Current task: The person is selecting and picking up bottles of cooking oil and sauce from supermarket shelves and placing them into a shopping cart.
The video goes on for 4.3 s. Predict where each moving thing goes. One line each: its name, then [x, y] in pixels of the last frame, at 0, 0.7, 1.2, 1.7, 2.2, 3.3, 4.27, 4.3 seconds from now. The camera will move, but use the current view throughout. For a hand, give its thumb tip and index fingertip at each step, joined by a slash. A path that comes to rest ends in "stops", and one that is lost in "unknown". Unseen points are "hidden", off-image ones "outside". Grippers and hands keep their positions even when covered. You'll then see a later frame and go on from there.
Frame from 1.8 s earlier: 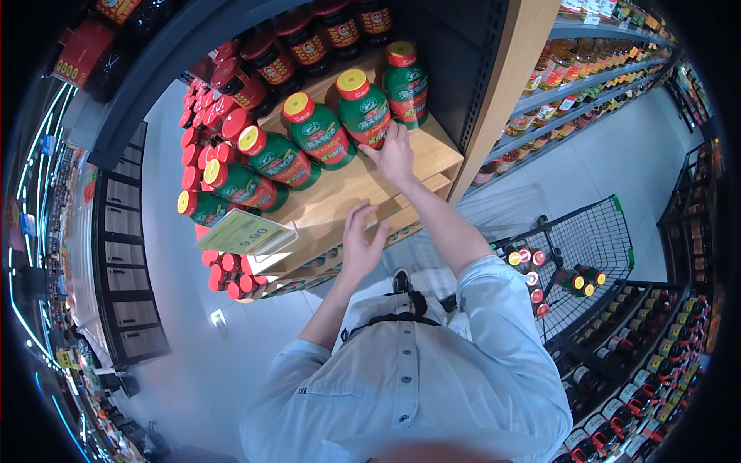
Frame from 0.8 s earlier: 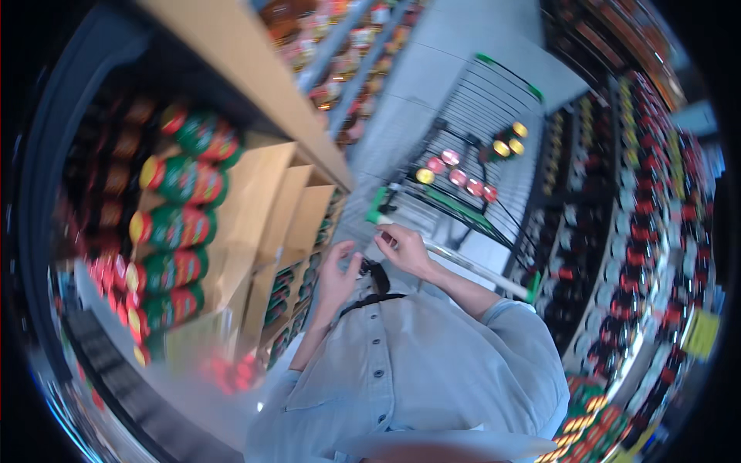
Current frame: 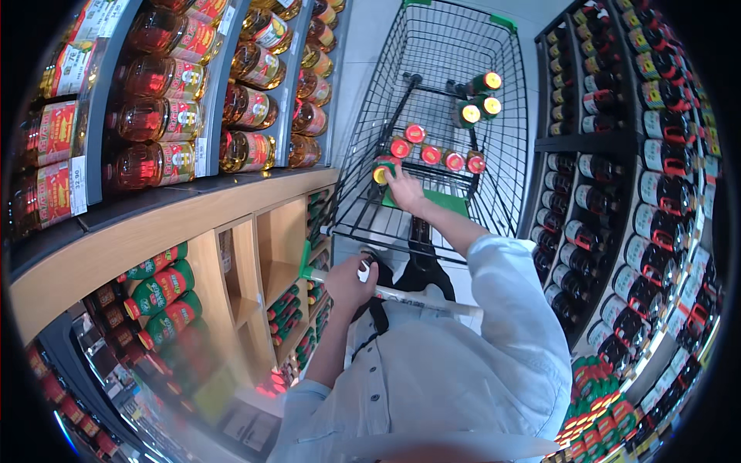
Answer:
green oyster sauce bottle with yellow cap: [383, 174] [385, 175] [384, 241] [318, 326] [276, 312] [219, 341] [170, 249] [170, 244]
left hand: [374, 264]/[366, 258] [371, 262]/[363, 252] [341, 242]/[346, 215] [326, 338]/[328, 289] [309, 336]/[299, 297] [272, 336]/[246, 332] [212, 250]/[188, 254] [212, 246]/[187, 249]
right hand: [392, 191]/[388, 173] [396, 188]/[388, 170] [426, 231]/[427, 187] [326, 268]/[331, 210] [259, 229]/[258, 201] [235, 348]/[213, 322] [199, 265]/[181, 233] [200, 261]/[184, 228]

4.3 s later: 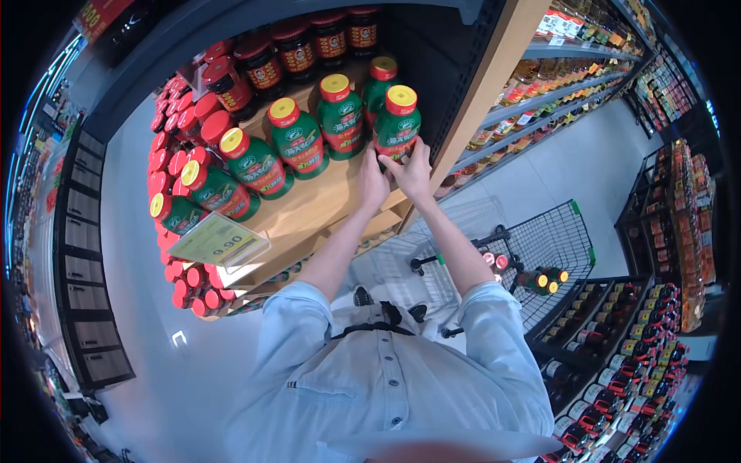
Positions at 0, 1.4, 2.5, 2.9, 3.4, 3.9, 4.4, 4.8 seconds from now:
green oyster sauce bottle with yellow cap: [534, 281] [534, 281] [529, 275] [547, 275] [537, 291] [494, 288] [478, 278] [442, 254]
left hand: [394, 166]/[375, 140] [391, 175]/[371, 148] [458, 298]/[461, 290] [464, 296]/[465, 289] [489, 297]/[495, 292] [447, 319]/[442, 280] [434, 311]/[440, 307] [410, 301]/[397, 261]
right hand: [381, 160]/[410, 134] [492, 317]/[495, 315] [520, 275]/[530, 276] [546, 282]/[555, 282] [575, 276]/[572, 269] [548, 275]/[537, 248] [531, 265]/[497, 226] [453, 264]/[449, 234]

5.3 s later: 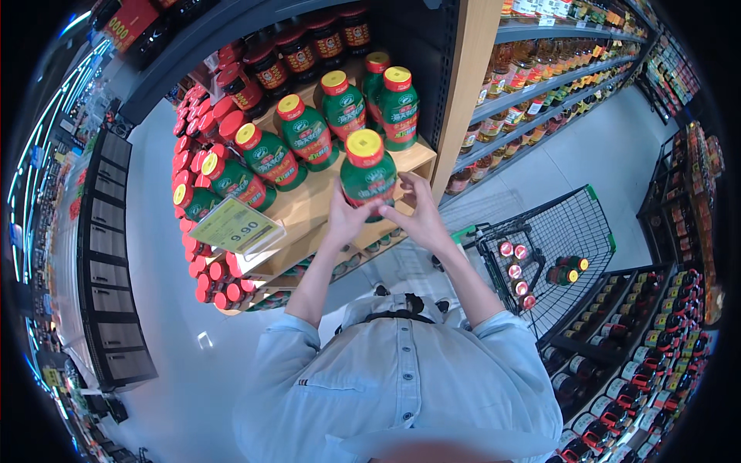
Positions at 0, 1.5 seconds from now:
green oyster sauce bottle with yellow cap: [368, 176] [354, 129]
left hand: [382, 201]/[359, 173] [371, 152]/[344, 145]
right hand: [382, 209]/[402, 174] [432, 262]/[435, 257]

